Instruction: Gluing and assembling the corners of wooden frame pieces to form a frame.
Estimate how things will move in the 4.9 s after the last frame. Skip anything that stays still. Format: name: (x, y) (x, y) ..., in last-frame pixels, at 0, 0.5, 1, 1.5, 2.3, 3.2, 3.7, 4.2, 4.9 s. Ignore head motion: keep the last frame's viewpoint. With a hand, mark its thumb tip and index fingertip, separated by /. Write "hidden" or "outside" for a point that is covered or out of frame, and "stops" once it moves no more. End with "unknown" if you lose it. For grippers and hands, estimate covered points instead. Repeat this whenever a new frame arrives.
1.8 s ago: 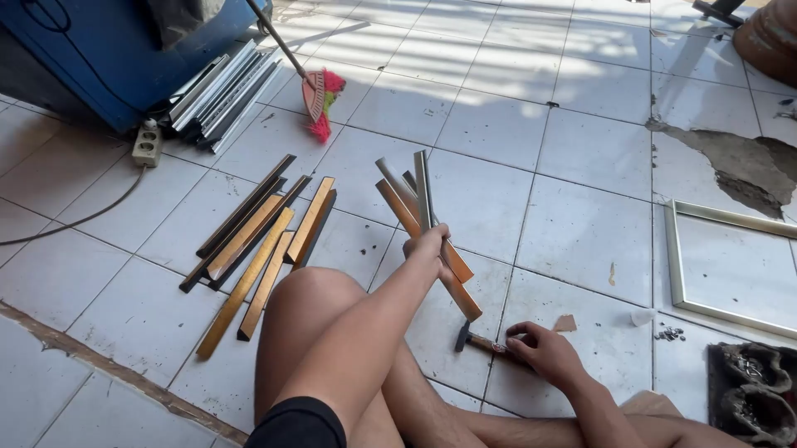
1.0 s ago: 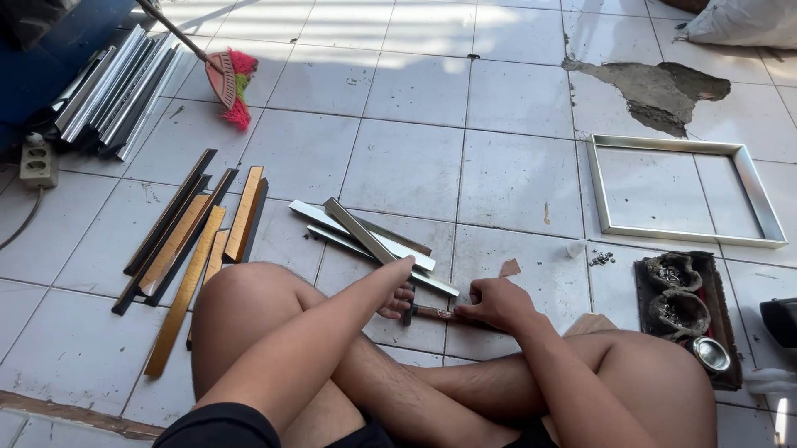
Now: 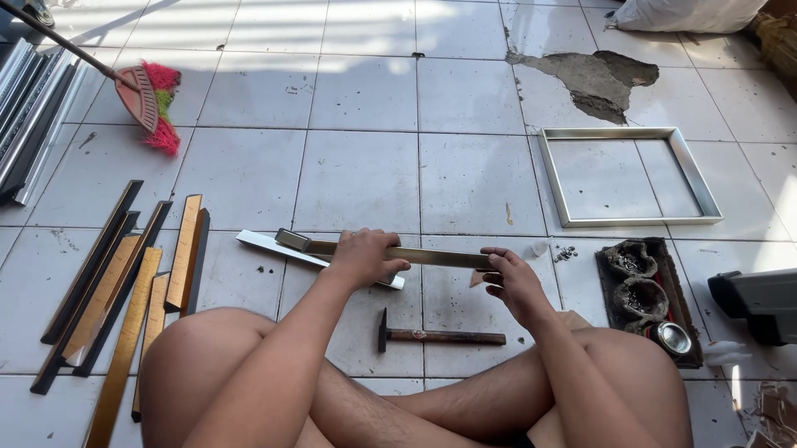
long silver frame piece with black back: (405, 255) (409, 220) (393, 222) (397, 215) stops
short silver frame piece with black back: (327, 248) (334, 246) (351, 254) (365, 270) (377, 205) (391, 231) (363, 248) (366, 246) (381, 238)
clear plastic film strip: hidden hidden hidden hidden hidden (436, 248) (464, 198) (463, 205) (463, 174)
left hand: (405, 264)/(397, 252) (358, 281)/(375, 263) (404, 273)/(412, 254) (429, 269)/(434, 249) (379, 209)/(364, 187) (395, 215)/(377, 201) (356, 215)/(358, 224) (368, 214)/(366, 223) (396, 227)/(382, 217)
right hand: (492, 257)/(482, 250) (471, 246)/(458, 251) (447, 268)/(446, 254) (438, 252)/(433, 239) (423, 264)/(423, 245) (460, 249)/(462, 242) (484, 244)/(473, 237) (486, 240)/(491, 215) (459, 217)/(460, 179)

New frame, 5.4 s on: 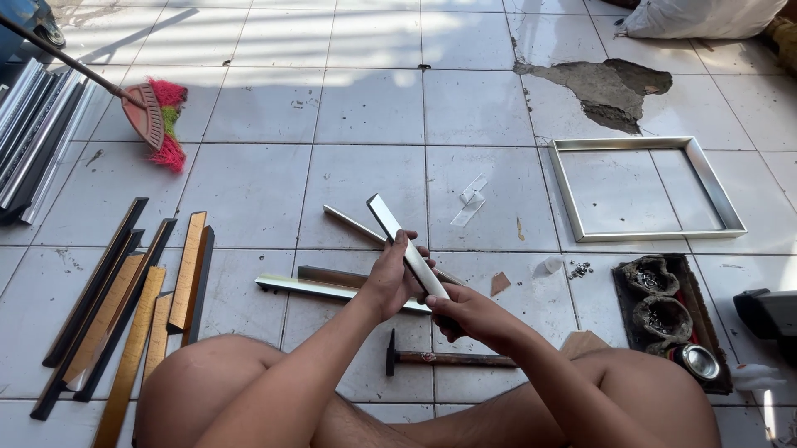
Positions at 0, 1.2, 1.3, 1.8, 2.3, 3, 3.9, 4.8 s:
long silver frame piece with black back: (384, 241) (390, 242) (380, 252) (369, 263) (367, 264) (368, 260) (366, 262) (370, 254)
short silver frame piece with black back: (412, 258) (473, 222) (476, 221) (470, 224) (453, 222) stops
left hand: (398, 230)/(412, 235) (436, 286)/(433, 272) (432, 284)/(424, 276) (423, 281)/(427, 278) (427, 283)/(431, 281) (426, 280)/(431, 279) (424, 281)/(428, 278) (446, 281)/(441, 265)
right hand: (430, 297)/(426, 309) (476, 257)/(479, 272) (475, 255)/(478, 272) (458, 263)/(466, 282) (453, 260)/(459, 275) (454, 258)/(459, 286) stops

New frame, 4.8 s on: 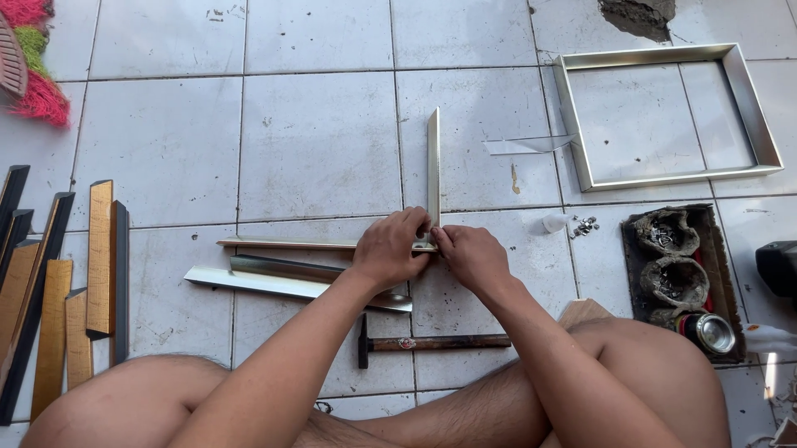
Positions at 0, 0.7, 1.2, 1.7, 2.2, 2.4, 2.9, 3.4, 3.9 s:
small white glue bottle: (552, 224) (552, 224) (552, 224) (552, 224) (562, 214) (514, 230) (455, 259) stops
left hand: (428, 254)/(421, 235) (428, 251)/(437, 237) (431, 251)/(439, 238) (439, 255)/(442, 241) (438, 252)/(439, 241) (435, 248)/(436, 237) stops
right hand: (439, 228)/(444, 258) (455, 255)/(449, 273) (469, 254)/(455, 257) (610, 243)/(607, 226) (560, 221)/(560, 211) (505, 237)/(510, 224) (456, 273)/(461, 264) (454, 272)/(460, 265) (448, 271)/(456, 270)

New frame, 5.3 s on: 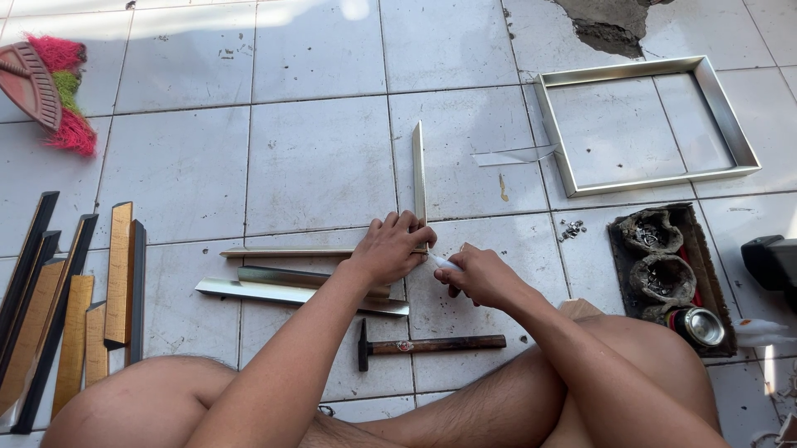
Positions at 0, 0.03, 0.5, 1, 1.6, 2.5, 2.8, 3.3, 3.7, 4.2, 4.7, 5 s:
small white glue bottle: (446, 264) (446, 264) (446, 264) (448, 264) (455, 260) (450, 264) (450, 264) (450, 265) (450, 265) (450, 265) (455, 262) (490, 222)
right hand: (443, 271)/(449, 282) (443, 271)/(449, 281) (443, 272)/(449, 283) (446, 275)/(452, 283) (454, 275)/(458, 261) (451, 276)/(459, 269) (450, 275)/(459, 270) (450, 275)/(458, 269) (449, 274)/(458, 269) (450, 275)/(458, 269) (455, 274)/(465, 267) (482, 232)/(490, 227)

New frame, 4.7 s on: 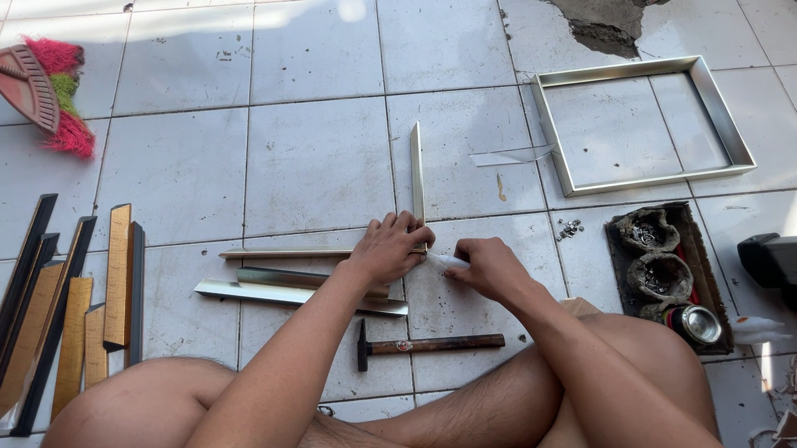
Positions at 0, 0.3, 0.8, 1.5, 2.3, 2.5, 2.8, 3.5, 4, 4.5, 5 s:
long silver frame piece with black back: (323, 254) (322, 253) (323, 250) (323, 250) (344, 241) (335, 246) (338, 249) (313, 156) (333, 142) (291, 168) (290, 174)
short silver frame piece with black back: (418, 185) (418, 185) (417, 184) (420, 186) (462, 217) (455, 226) (457, 234) (472, 237) (469, 286) (440, 325) (408, 327)
small white glue bottle: (452, 261) (487, 221) (500, 221) (500, 230) stops
left hand: (421, 256)/(424, 241) (422, 255)/(425, 242) (430, 254)/(426, 250) (382, 253)/(394, 244) (396, 271)/(410, 258) (417, 270)/(414, 258) (370, 266)/(355, 278) (366, 245)/(336, 208) (399, 276)/(387, 208) (396, 270)/(391, 228) (394, 270)/(389, 224)
right hand: (452, 274)/(462, 266) (479, 231)/(487, 226) (493, 237)/(492, 222) (486, 275)/(496, 270) (448, 227)/(440, 240) (441, 229)/(430, 242) (435, 242)/(428, 256) (401, 266)/(407, 245) (399, 274)/(399, 260) (403, 281)/(392, 268) (515, 246)/(522, 220)

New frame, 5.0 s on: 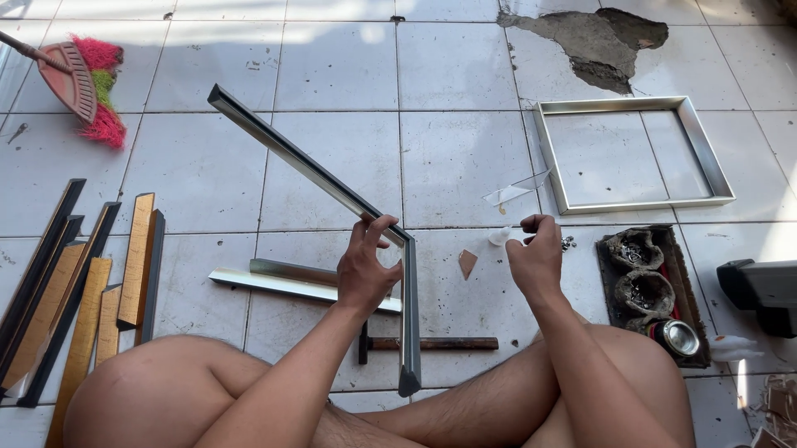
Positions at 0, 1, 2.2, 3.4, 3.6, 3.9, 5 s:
long silver frame piece with black back: (311, 167) (338, 179) (333, 200) (338, 191) stops
short silver frame piece with black back: (410, 316) (377, 329) stops
small white glue bottle: (501, 236) (468, 231) (493, 231) stops
small brown cardboard scrap: (467, 263) (467, 263) (467, 263) (436, 254) stops
left hand: (399, 262)/(398, 220) (429, 271)/(411, 232) (430, 267)/(401, 229) (431, 274)/(409, 237) stops
right hand: (513, 249)/(520, 225) (450, 239)/(451, 238) (489, 256)/(504, 238) (437, 245)/(440, 240) (431, 250)/(435, 245) stops

